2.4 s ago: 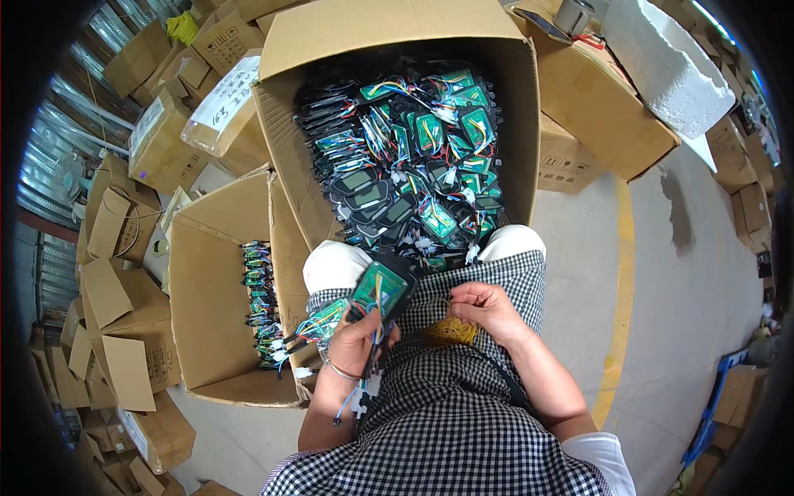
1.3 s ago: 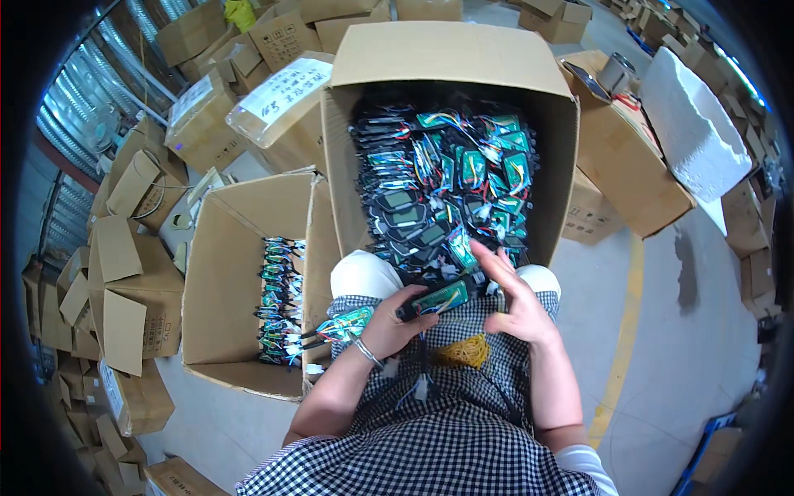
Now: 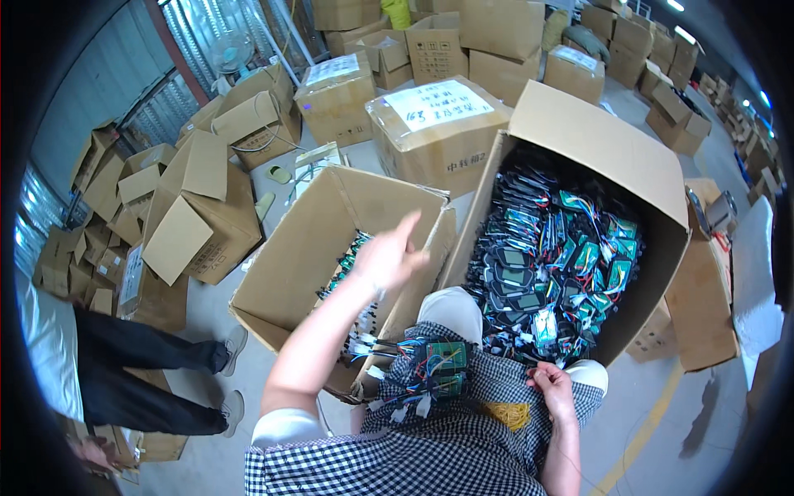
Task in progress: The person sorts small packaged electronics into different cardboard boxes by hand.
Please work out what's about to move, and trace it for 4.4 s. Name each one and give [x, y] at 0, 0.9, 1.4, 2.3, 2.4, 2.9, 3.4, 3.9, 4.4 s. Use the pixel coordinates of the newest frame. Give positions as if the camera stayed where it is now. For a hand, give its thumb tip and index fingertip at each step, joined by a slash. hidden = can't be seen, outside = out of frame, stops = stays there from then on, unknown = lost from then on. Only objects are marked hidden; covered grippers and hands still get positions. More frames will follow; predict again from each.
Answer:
pair of black LCD modules with green boards: hidden [532, 306] [495, 273] [518, 261] [515, 248] [432, 216] [446, 249] [509, 286] [529, 297]
left hand: [423, 262]/[413, 221] [412, 291]/[418, 282] [510, 262]/[492, 260] [508, 263]/[502, 253] [504, 248]/[500, 237] [414, 201]/[420, 199] [426, 228]/[431, 227] [482, 263]/[482, 250] [531, 309]/[525, 273]
right hand: [537, 372]/[535, 365] [553, 307]/[562, 299] [506, 298]/[515, 287] [515, 305]/[527, 285] [528, 298]/[543, 279] [582, 289]/[586, 275] [605, 275]/[590, 281] [546, 287]/[529, 299] [532, 318]/[553, 276]

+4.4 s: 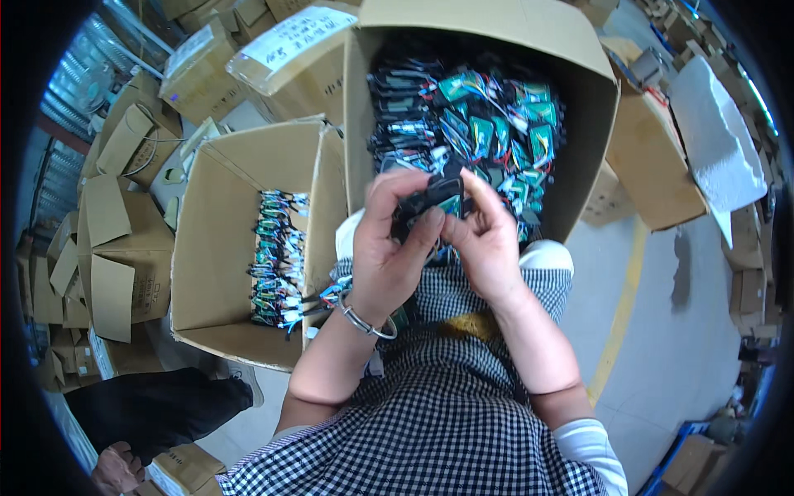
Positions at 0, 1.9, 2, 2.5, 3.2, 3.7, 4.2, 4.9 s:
pair of black LCD modules with green boards: [432, 202] [465, 303] [448, 297] [435, 258] [431, 247] [478, 309] [450, 300] [382, 309]
yellow rubber band: hidden hidden [476, 340] [495, 308] [494, 294] [460, 271] [453, 301] [385, 306]
left hand: [437, 216]/[415, 176] [446, 328]/[455, 305] [431, 323]/[447, 302] [426, 284]/[428, 267] [430, 279]/[444, 266] [464, 328]/[465, 304] [438, 312]/[430, 284] [368, 327]/[367, 290]
right hand: [444, 227]/[455, 169] [486, 306]/[494, 300] [501, 321]/[503, 312] [553, 319]/[521, 223] [547, 297]/[500, 231] [452, 287]/[444, 237] [484, 315]/[466, 242] [409, 322]/[409, 285]

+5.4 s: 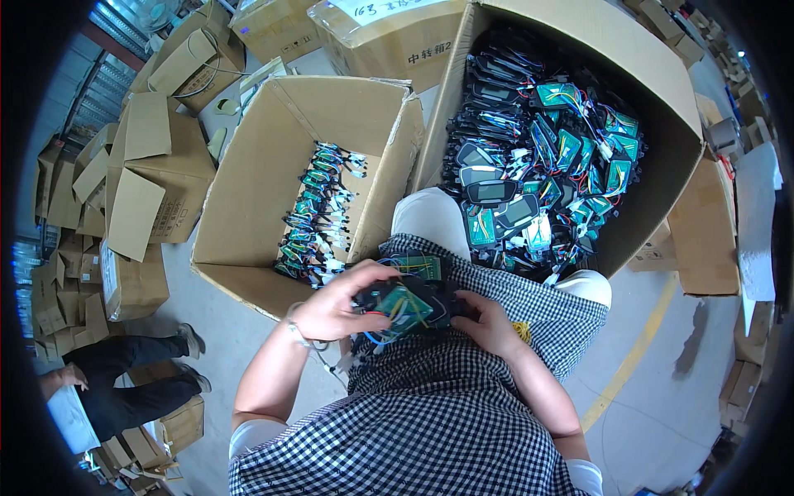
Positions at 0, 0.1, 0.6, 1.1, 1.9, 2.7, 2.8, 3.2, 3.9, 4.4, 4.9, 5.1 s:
bundle of wired display modules: [416, 273] [416, 273] [414, 281] [395, 293] [399, 293] [336, 213] [294, 180] [335, 222] [364, 285] hidden hidden hidden
bundle of wired display modules: [428, 304] [429, 305] [422, 290] [416, 305] [425, 302] [360, 231] [315, 198] [345, 230] [370, 292] hidden hidden hidden
pair of black LCD modules with green boards: [399, 308] [383, 309] [419, 303] [422, 319] [430, 315] [357, 250] [314, 219] [347, 237] [370, 297] hidden hidden hidden
yellow rubber band: [409, 304] [392, 306] hidden hidden hidden [359, 242] [318, 212] hidden hidden hidden hidden hidden
left hand: [385, 325]/[400, 275] [371, 326]/[388, 271] [400, 322]/[424, 280] [408, 333]/[422, 270] [405, 328]/[414, 265] [331, 281]/[360, 215] [298, 246]/[313, 177] [329, 247]/[328, 211] [359, 288]/[369, 273] [359, 263]/[356, 251] [488, 209]/[488, 177] [488, 203]/[493, 185]
right hand: [453, 325]/[455, 288] [454, 318]/[454, 286] [463, 273]/[452, 248] [447, 317]/[438, 286] [455, 299]/[451, 274] [451, 303]/[443, 278] [445, 301]/[435, 278] [449, 304]/[443, 280] [448, 296]/[446, 279] [488, 265]/[492, 248] [535, 159]/[551, 146] [548, 168]/[556, 160]

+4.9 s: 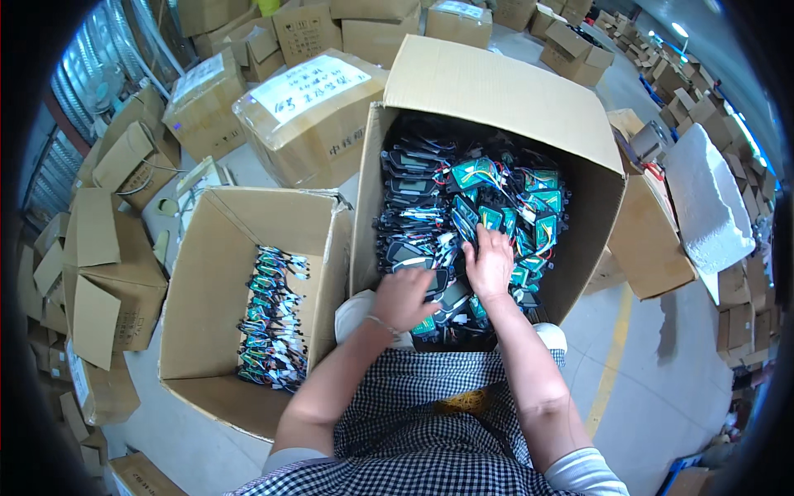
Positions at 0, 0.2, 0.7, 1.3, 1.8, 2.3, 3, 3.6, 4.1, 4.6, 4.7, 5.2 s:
pair of black LCD modules with green boards: hidden hidden [568, 228] [459, 381] [469, 342] [442, 337] [475, 359] [407, 353] [458, 375] [455, 358] [456, 359] [491, 401]
yellow rubber band: hidden hidden hidden hidden hidden hidden hidden hidden [488, 387] [475, 401] [487, 408] [486, 376]
left hand: [434, 303]/[429, 273] [434, 293]/[436, 275] [414, 280]/[416, 263] [453, 386]/[473, 385] [475, 366]/[480, 344] [445, 351]/[448, 329] [472, 379]/[480, 341] [413, 371]/[411, 358] [450, 387]/[454, 385] [444, 364]/[466, 375] [445, 364]/[467, 374] [477, 412]/[490, 392]
right hand: [471, 246]/[484, 229] [485, 249]/[492, 239] [570, 255]/[573, 243] [482, 363]/[465, 345] [487, 368]/[510, 335] [456, 388]/[480, 361] [498, 339]/[490, 327] [482, 403]/[475, 398] [479, 391]/[482, 390] [488, 424]/[473, 424] [537, 419]/[513, 397] [484, 359]/[477, 337]

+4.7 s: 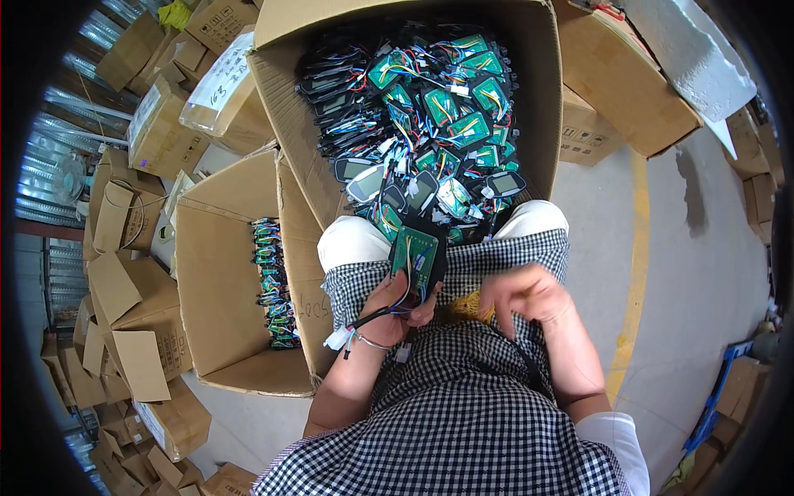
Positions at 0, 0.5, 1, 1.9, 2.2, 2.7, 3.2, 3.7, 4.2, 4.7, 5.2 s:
pair of black LCD modules with green boards: [416, 258] [471, 297] [428, 309] [366, 305] [366, 305] [366, 305] [366, 305] [366, 305] [366, 305] [366, 305] hidden
pair of black LCD modules with green boards: [422, 192] [422, 192] [422, 192] [428, 189] [434, 192] [438, 184] [433, 233] [450, 243] [456, 239] [388, 247] [444, 249]
yellow rubber band: [462, 306] [457, 269] [431, 310] hidden hidden hidden hidden hidden hidden hidden hidden
left hand: [395, 266]/[433, 271] [459, 313]/[466, 286] [419, 324]/[417, 305] [401, 231]/[405, 227] [401, 231]/[400, 229] [432, 229]/[419, 205] [440, 245]/[423, 225] [464, 269]/[446, 229] [466, 275]/[435, 216] [392, 271]/[386, 245] [433, 283]/[442, 263]
right hand: [527, 309]/[492, 287] [446, 249]/[438, 228] [454, 304]/[432, 279] [427, 198]/[452, 168] [443, 195]/[455, 171] [462, 177]/[461, 149] [435, 242]/[429, 199] [465, 206]/[468, 182] [480, 206]/[493, 166] [474, 283]/[470, 270] [479, 244]/[474, 231]

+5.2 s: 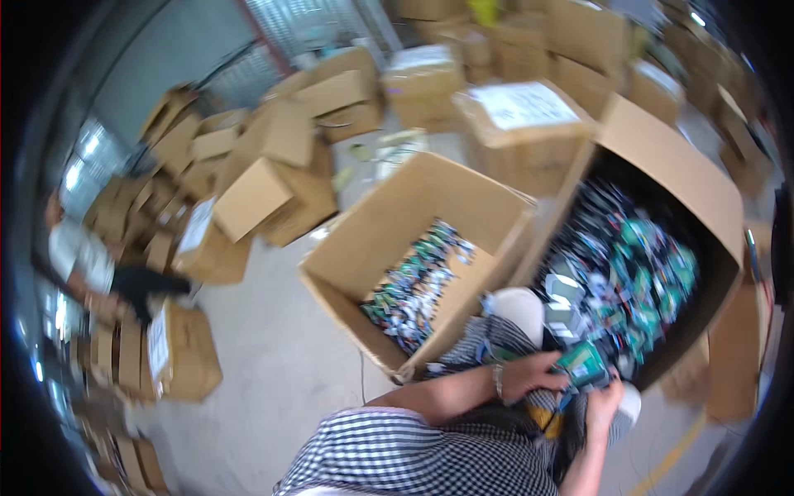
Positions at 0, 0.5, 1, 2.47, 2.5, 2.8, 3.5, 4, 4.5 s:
pair of black LCD modules with green boards: hidden hidden hidden hidden hidden [500, 355] [507, 356] [498, 373] [418, 234]
pair of black LCD modules with green boards: [582, 366] [587, 347] [580, 346] [507, 369] [506, 365] [503, 365] [515, 368] [509, 382] [418, 242]
left hand: [565, 380]/[573, 373] [569, 367]/[581, 358] [561, 360]/[579, 355] [496, 380]/[496, 356] [493, 376]/[493, 353] [478, 373]/[491, 352] [504, 369]/[511, 349] [492, 391]/[504, 369] [415, 259]/[409, 228]
right hand: [590, 380]/[596, 370] [594, 348]/[604, 337] [618, 361]/[605, 345] [574, 367]/[576, 346] [590, 355]/[592, 338] [537, 357]/[541, 345] [564, 315]/[564, 293] [572, 323]/[570, 303] [585, 376]/[592, 361]

